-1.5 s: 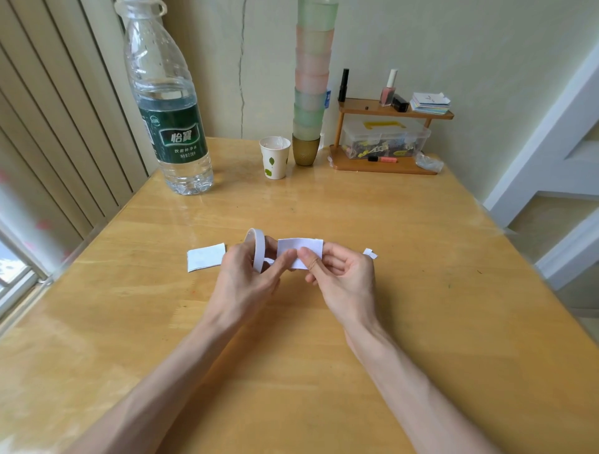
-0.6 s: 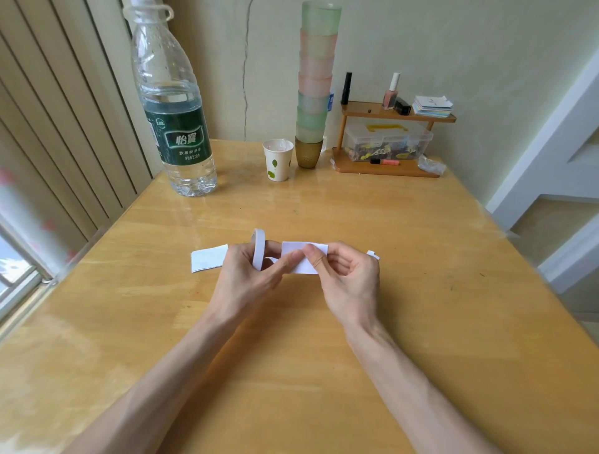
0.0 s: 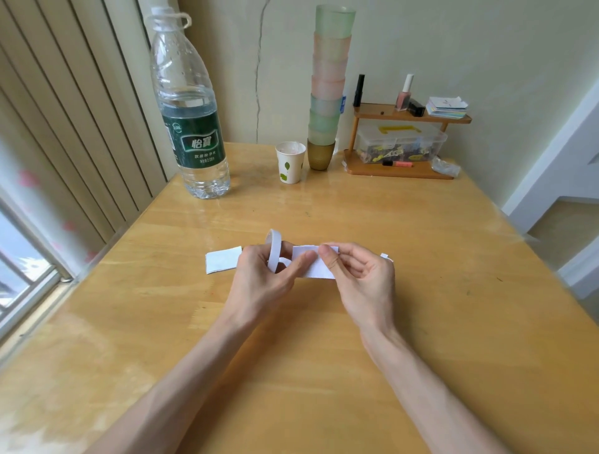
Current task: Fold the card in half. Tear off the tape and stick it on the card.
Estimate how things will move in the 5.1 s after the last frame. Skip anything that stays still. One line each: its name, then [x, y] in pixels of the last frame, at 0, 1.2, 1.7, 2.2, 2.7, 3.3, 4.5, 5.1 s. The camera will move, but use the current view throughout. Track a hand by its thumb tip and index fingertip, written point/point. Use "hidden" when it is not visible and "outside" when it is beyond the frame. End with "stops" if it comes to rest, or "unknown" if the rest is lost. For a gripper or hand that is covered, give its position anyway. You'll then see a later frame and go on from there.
white tape roll: [273, 251] [239, 233] [175, 220] [242, 237] [295, 267] [312, 247] [303, 251] [302, 252]
folded white card: [315, 261] [301, 244] [230, 253] [224, 257] stops
left hand: [309, 250]/[306, 267] [282, 231]/[280, 230] [210, 202]/[212, 203] [275, 244]/[274, 246] [310, 273]/[314, 293] [309, 267]/[323, 268] [307, 261]/[302, 275] [307, 258]/[309, 271]
right hand: [323, 250]/[323, 255] [319, 242]/[322, 241] [236, 245]/[241, 236] [285, 229]/[280, 216] [324, 259]/[313, 251] [327, 249]/[330, 239] [333, 250]/[339, 234] [320, 260]/[328, 236]

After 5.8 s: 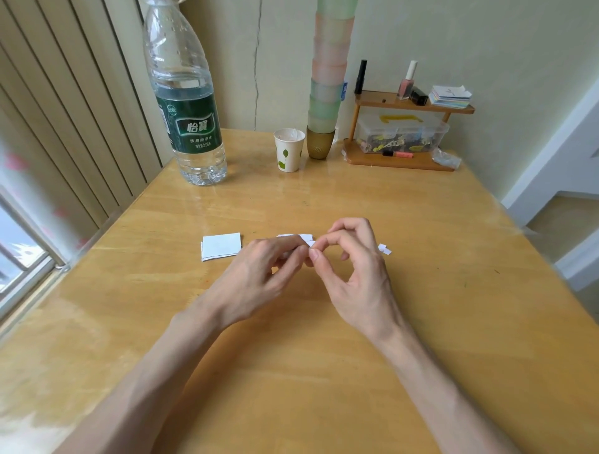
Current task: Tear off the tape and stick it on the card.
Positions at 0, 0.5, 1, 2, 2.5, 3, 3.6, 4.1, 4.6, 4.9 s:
white tape roll: [296, 251] [309, 257] [316, 292] [257, 235] [259, 236] stops
small piece of white tape: [311, 244] [322, 218] [318, 228] [306, 225] stops
left hand: [305, 246]/[306, 266] [301, 231]/[309, 261] [320, 236]/[341, 284] [307, 233]/[301, 239] [303, 233]/[300, 240] [303, 231]/[302, 240] [302, 236]/[302, 245] [306, 231]/[304, 241] stops
right hand: [316, 253]/[316, 252] [318, 246]/[323, 221] [319, 247]/[322, 229] [327, 264]/[309, 228] [329, 265]/[308, 224] [328, 265]/[307, 225] [325, 264]/[307, 231] stops

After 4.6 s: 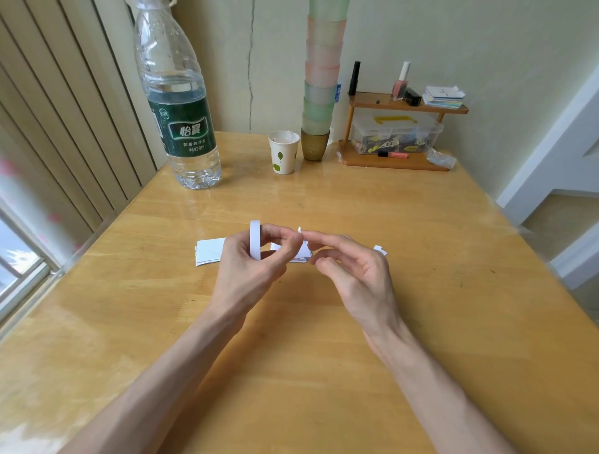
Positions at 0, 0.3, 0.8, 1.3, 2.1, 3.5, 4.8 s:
small piece of white tape: [299, 230] [299, 230] [299, 231] [311, 242] [303, 228] stops
right hand: [322, 262]/[304, 235] [321, 263]/[304, 236] [319, 259]/[304, 238] [319, 248]/[316, 248] [339, 231]/[307, 232] stops

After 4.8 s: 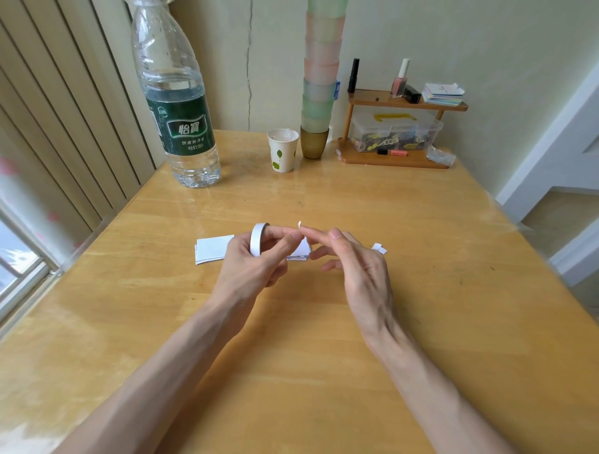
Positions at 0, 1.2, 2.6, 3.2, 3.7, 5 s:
small piece of white tape: [299, 225] [301, 225] [299, 231] [310, 238] [316, 238] [302, 233]
right hand: [338, 232]/[304, 228] [341, 231]/[305, 230] [341, 231]/[303, 238] [317, 248]/[314, 244] [346, 236]/[316, 244] [338, 238]/[305, 237]

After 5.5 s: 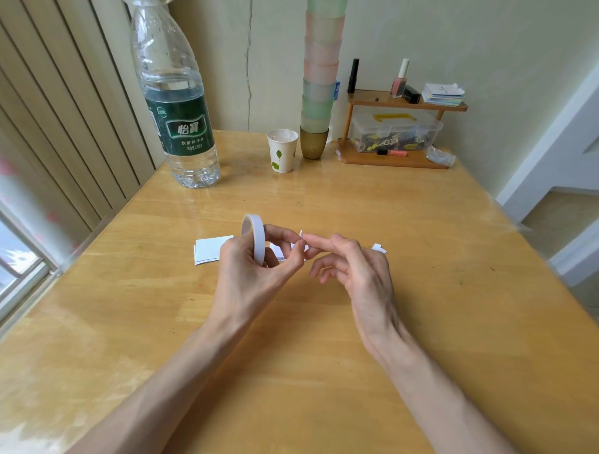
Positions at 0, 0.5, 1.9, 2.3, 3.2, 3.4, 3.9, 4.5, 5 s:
white tape roll: [254, 240] [254, 240] [258, 240] [261, 241] [264, 244] [258, 240] [248, 237] [245, 235] [241, 234]
small piece of white tape: [301, 234] [299, 236] [313, 242] [320, 243] [319, 245] [308, 235] [299, 229] stops
left hand: [302, 244]/[297, 247] [300, 247]/[294, 251] [289, 228]/[279, 260] [292, 230]/[281, 261] [304, 240]/[299, 258] [310, 243]/[301, 245] [303, 237]/[292, 240] [299, 234]/[289, 239] [296, 232]/[286, 236]
right hand: [338, 239]/[304, 238] [337, 239]/[303, 242] [320, 245]/[314, 246] [328, 247]/[323, 251] [324, 253]/[316, 250] [330, 248]/[306, 243] [331, 252]/[301, 235] [331, 250]/[302, 233] [324, 255]/[299, 232]

